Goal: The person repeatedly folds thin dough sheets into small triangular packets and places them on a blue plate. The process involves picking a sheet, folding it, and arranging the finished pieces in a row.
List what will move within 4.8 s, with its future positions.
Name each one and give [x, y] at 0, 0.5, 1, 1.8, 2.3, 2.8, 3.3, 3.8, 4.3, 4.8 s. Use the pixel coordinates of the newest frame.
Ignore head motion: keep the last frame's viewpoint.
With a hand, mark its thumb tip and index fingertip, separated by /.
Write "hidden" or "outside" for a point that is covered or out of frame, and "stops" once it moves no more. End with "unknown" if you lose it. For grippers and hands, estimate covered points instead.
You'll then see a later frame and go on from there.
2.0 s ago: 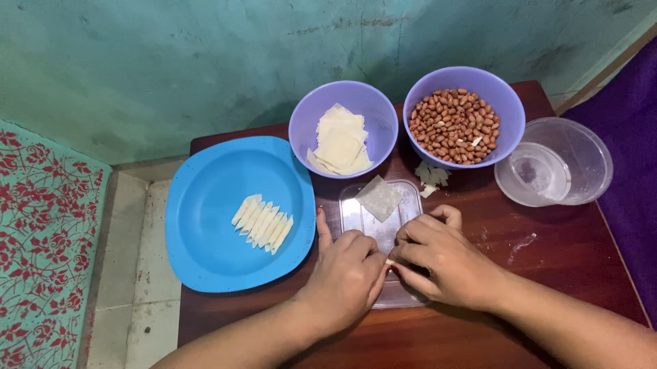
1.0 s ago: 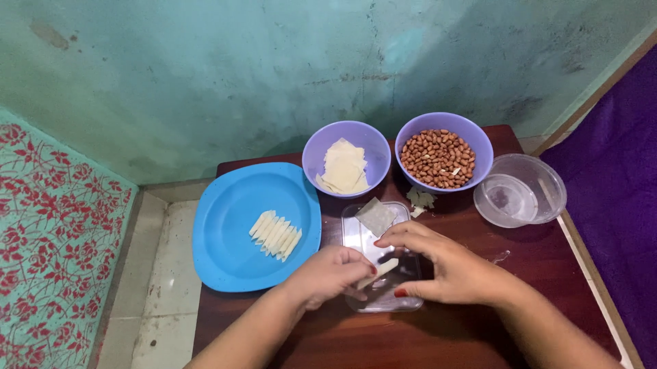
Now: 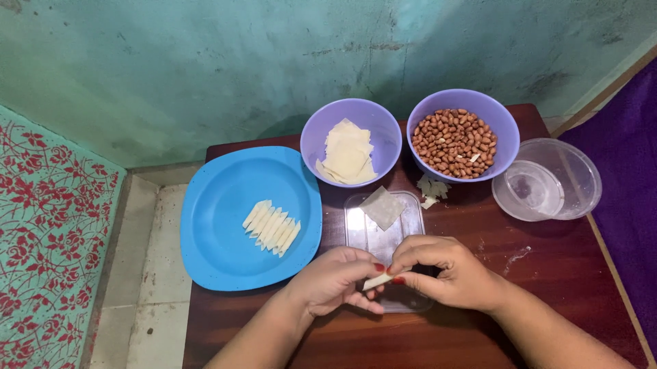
rolled dough packet: [381, 280] [382, 262] [384, 264] [394, 268] [394, 266] [395, 264] [396, 265] [396, 271] [396, 270] [395, 264]
left hand: [387, 270]/[390, 280] [392, 270]/[387, 234] [383, 268]/[388, 235] [388, 271]/[386, 224] [385, 266]/[387, 235] [392, 272]/[389, 240] [392, 271]/[390, 239] [388, 274]/[392, 246] [385, 275]/[388, 254] [394, 270]/[395, 256]
right hand: [395, 279]/[388, 275] [397, 262]/[391, 259] [396, 279]/[387, 249] [391, 276]/[382, 264] [394, 273]/[380, 258] [394, 272]/[383, 253] [397, 273]/[386, 254] [397, 281]/[386, 246] [397, 279]/[386, 246] [401, 269]/[395, 234]

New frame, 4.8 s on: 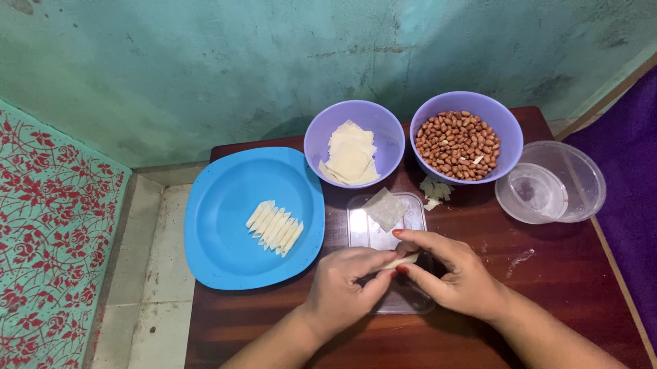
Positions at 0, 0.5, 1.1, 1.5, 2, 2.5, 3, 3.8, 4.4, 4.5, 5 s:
rolled dough packet: [397, 263] [388, 262] [232, 193] [280, 214] [297, 231] [300, 232] [300, 233] [297, 236] stops
thin square dough sheet: [385, 209] [385, 209] [385, 209] [385, 209] [385, 209] [385, 209] [385, 209] [386, 217] [389, 244] [389, 246] [386, 253]
left hand: [396, 269]/[397, 255] [388, 266]/[391, 255] [224, 200]/[229, 198] [271, 220]/[278, 216] [288, 235]/[293, 239] [286, 240]/[293, 247] [288, 233]/[282, 256] [330, 234]/[334, 229] [420, 323]/[387, 274] [408, 322]/[382, 262] [407, 324]/[385, 261]
right hand: [403, 268]/[398, 233] [406, 273]/[398, 243] [412, 265]/[406, 228] [410, 271]/[402, 237] [407, 273]/[399, 241] [405, 274]/[393, 245] [411, 252]/[395, 238] [410, 254]/[383, 236] [434, 239]/[409, 218] [437, 239]/[412, 219] [394, 262]/[378, 232]

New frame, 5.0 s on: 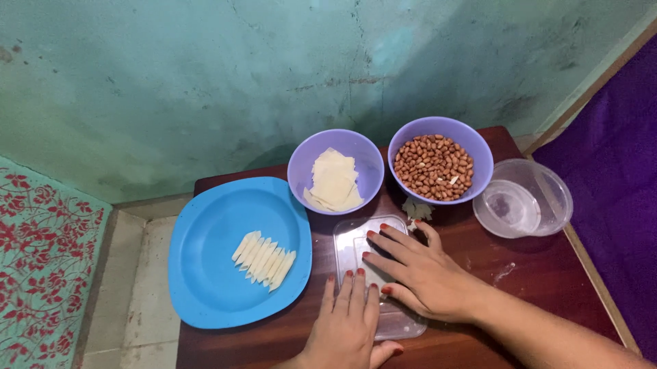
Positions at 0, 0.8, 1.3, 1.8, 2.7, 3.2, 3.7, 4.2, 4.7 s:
thin square dough sheet: [376, 277] [387, 288] [385, 279] [390, 289] [379, 276] stops
left hand: [402, 349]/[375, 285] [384, 310]/[378, 283] [367, 283]/[375, 279] [370, 301]/[372, 303] [362, 303]/[373, 293] [363, 305]/[375, 294] [364, 312]/[378, 292] [363, 312]/[380, 289] [362, 306]/[374, 288]
right hand: [384, 287]/[366, 257] [390, 278]/[395, 270] [406, 272]/[389, 277] [420, 276]/[396, 281] [396, 275]/[372, 254] [386, 273]/[371, 244] [390, 283]/[367, 256] [396, 301]/[374, 256] [408, 283]/[388, 257]

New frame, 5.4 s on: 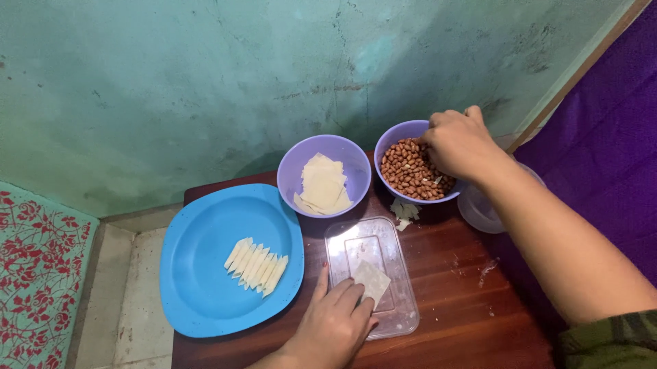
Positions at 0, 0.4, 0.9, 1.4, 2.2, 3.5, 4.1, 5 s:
thin square dough sheet: [370, 283] [371, 285] [368, 279] [368, 280] [371, 285] [371, 297] stops
left hand: [375, 316]/[367, 306] [374, 319]/[364, 311] [379, 313]/[369, 300] [377, 312]/[372, 303] [370, 295]/[368, 299] [364, 298]/[366, 300] [357, 305]/[365, 304] [364, 303]/[364, 308]
right hand: [438, 147]/[419, 142] [438, 145]/[434, 154] [384, 293]/[390, 289] [375, 293]/[379, 291] [398, 297]/[374, 300] [379, 304]/[379, 301] stops

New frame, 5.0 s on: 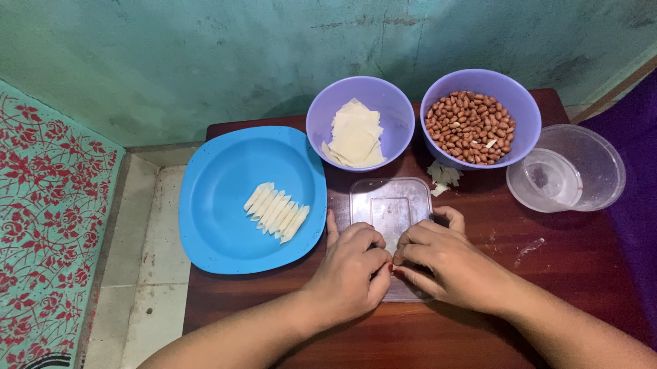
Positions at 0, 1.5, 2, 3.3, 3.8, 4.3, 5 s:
thin square dough sheet: [392, 261] [393, 260] [394, 258] [396, 255] [395, 256] [397, 256] [404, 255]
right hand: [397, 270]/[406, 270] [401, 267]/[402, 265] [401, 265]/[402, 264] [407, 262]/[413, 263] [411, 264]/[412, 263] [408, 260]/[407, 259] [422, 242]/[402, 240]

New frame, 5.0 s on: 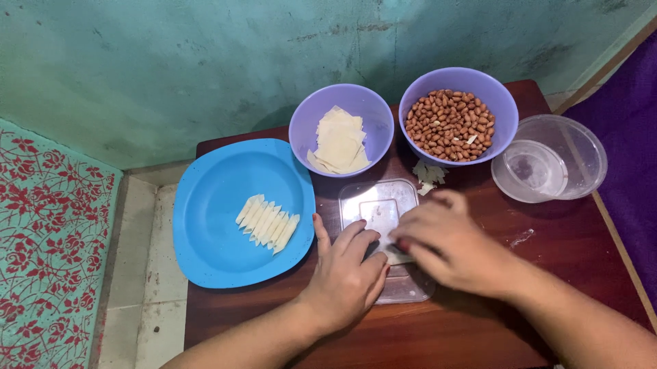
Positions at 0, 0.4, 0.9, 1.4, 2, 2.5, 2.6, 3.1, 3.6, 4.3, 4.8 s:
thin square dough sheet: [392, 256] [393, 257] [394, 261] [390, 261] [389, 259] [389, 262] [388, 262] [386, 262] [386, 262] [385, 265] [392, 275]
left hand: [384, 264]/[378, 263] [382, 261]/[376, 263] [378, 263]/[379, 261] [378, 263]/[381, 261] [385, 265]/[379, 264] [382, 265]/[378, 265] [381, 265]/[377, 264] [387, 266]/[378, 264] [385, 265]/[376, 263] [380, 269]/[382, 266] [385, 277]/[388, 282]
right hand: [408, 243]/[389, 242] [593, 128]/[554, 131] [575, 134]/[553, 135] [406, 262]/[403, 262] [391, 266]/[409, 269] [397, 264]/[407, 266] [396, 265]/[403, 263] [393, 265]/[402, 264] [395, 263]/[401, 265] [388, 280]/[388, 261] [390, 282]/[388, 280]

